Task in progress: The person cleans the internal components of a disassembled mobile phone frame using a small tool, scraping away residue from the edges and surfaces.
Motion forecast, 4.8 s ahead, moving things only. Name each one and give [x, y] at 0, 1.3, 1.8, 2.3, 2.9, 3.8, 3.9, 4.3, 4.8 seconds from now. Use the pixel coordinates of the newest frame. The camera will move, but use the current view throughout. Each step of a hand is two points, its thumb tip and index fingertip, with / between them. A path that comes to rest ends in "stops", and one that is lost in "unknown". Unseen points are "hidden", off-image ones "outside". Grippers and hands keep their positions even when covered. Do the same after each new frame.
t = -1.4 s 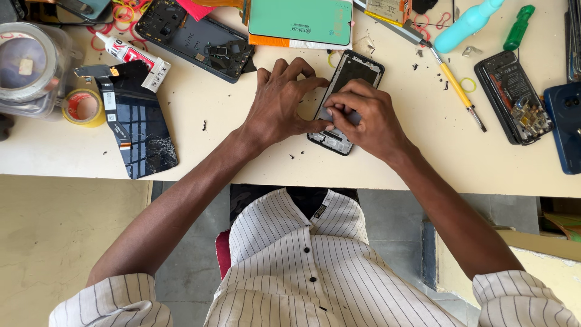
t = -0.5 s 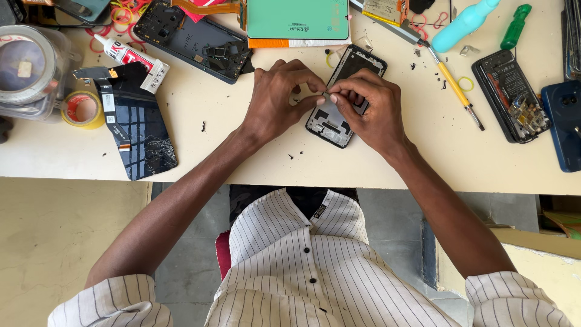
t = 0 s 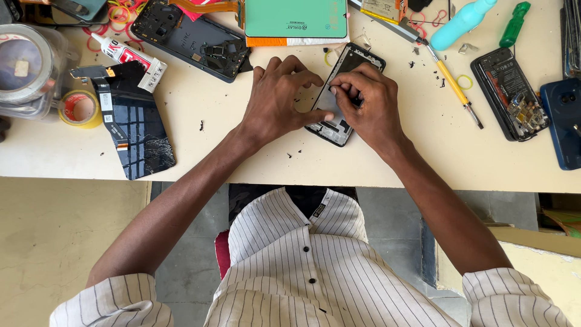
small metal scraping blade: [330, 88] [324, 101] [330, 88] [325, 99] [322, 100] [325, 97] stops
left hand: [326, 124]/[314, 88] [322, 126]/[317, 87] [327, 126]/[317, 87] [326, 126]/[318, 89] [314, 153]/[319, 75] [319, 153]/[325, 75] [320, 154]/[325, 74] [318, 114]/[319, 92] [315, 142]/[317, 81]
right hand: [336, 90]/[334, 83] [330, 102]/[327, 96] [336, 91]/[333, 85] [330, 102]/[327, 94] [326, 103]/[323, 96] [329, 100]/[329, 94] stops

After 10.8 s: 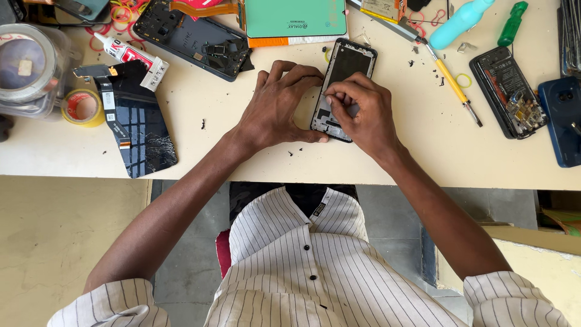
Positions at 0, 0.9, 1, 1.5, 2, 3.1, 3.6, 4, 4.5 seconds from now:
small metal scraping blade: [326, 96] [324, 97] [324, 95] [321, 108] [323, 101] [318, 112] stops
left hand: [319, 148]/[317, 82] [319, 149]/[315, 84] [321, 148]/[317, 83] [320, 141]/[317, 83] [321, 142]/[317, 85] [318, 137]/[318, 83] [317, 138]/[319, 87] [309, 135]/[320, 86] [309, 132]/[318, 91]
right hand: [331, 98]/[329, 93] [329, 98]/[327, 93] [329, 97]/[327, 93] [326, 109]/[324, 104] [329, 103]/[327, 98] [323, 114]/[321, 109] [327, 109]/[325, 104] [325, 111]/[324, 105] [325, 113]/[323, 108]

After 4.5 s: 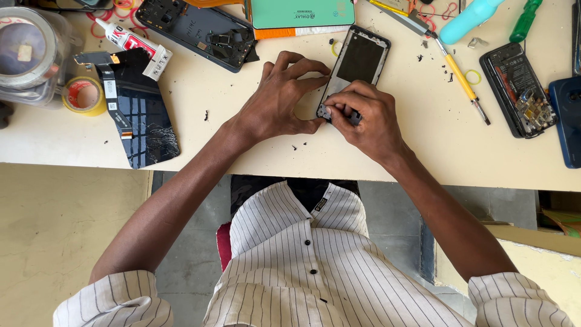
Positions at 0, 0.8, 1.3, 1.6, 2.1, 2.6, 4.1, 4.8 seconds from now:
left hand: [313, 127]/[324, 85] [314, 125]/[325, 88] [314, 124]/[324, 90] [312, 125]/[324, 88] [313, 125]/[324, 88] [311, 125]/[325, 87] [318, 121]/[325, 90] [321, 100]/[313, 96]

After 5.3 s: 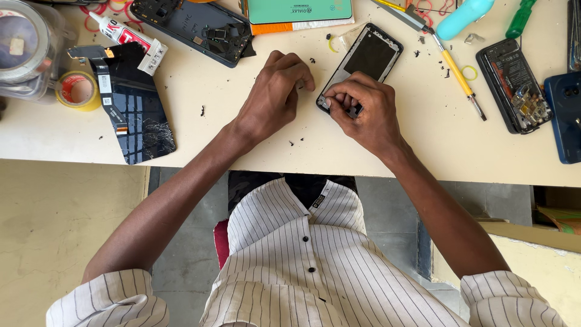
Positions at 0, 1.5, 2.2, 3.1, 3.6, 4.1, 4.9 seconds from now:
left hand: [287, 91]/[305, 88] [322, 114]/[322, 90] [321, 114]/[320, 90] [318, 113]/[320, 93] [321, 110]/[321, 90] stops

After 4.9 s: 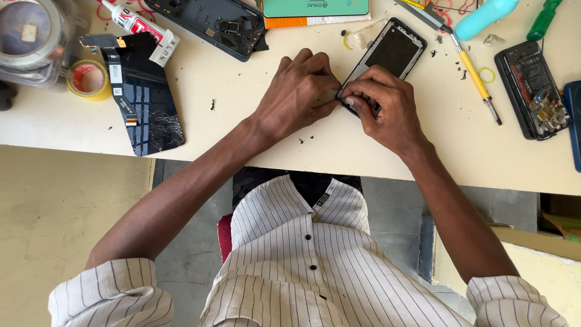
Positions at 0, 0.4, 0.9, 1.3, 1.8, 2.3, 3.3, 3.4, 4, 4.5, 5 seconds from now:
disassembled phone frame: [381, 68] [383, 68] [380, 65] [383, 67] [383, 68] [382, 67] [386, 71] [381, 76] [389, 94] stops
small metal scraping blade: [343, 98] [343, 98] [351, 87] [357, 76] [357, 77] [356, 76] [389, 52] [383, 55] [341, 74] [342, 74] [338, 79]
left hand: [332, 107]/[334, 89] [333, 108]/[333, 90] [336, 109]/[340, 88] [337, 103]/[342, 96] [325, 97]/[347, 93] [324, 93]/[334, 95] [369, 130]/[353, 35] [355, 127]/[346, 37] [338, 130]/[342, 23] [337, 130]/[338, 25] [336, 128]/[336, 25]
right hand: [350, 98]/[345, 93] [350, 99]/[346, 93] [357, 88]/[355, 84] [363, 81]/[360, 76] [364, 82]/[358, 74] [360, 81]/[358, 75] [391, 59]/[393, 49] [385, 61]/[387, 52] [346, 77]/[346, 72] [347, 77]/[348, 73] [344, 81]/[341, 73]

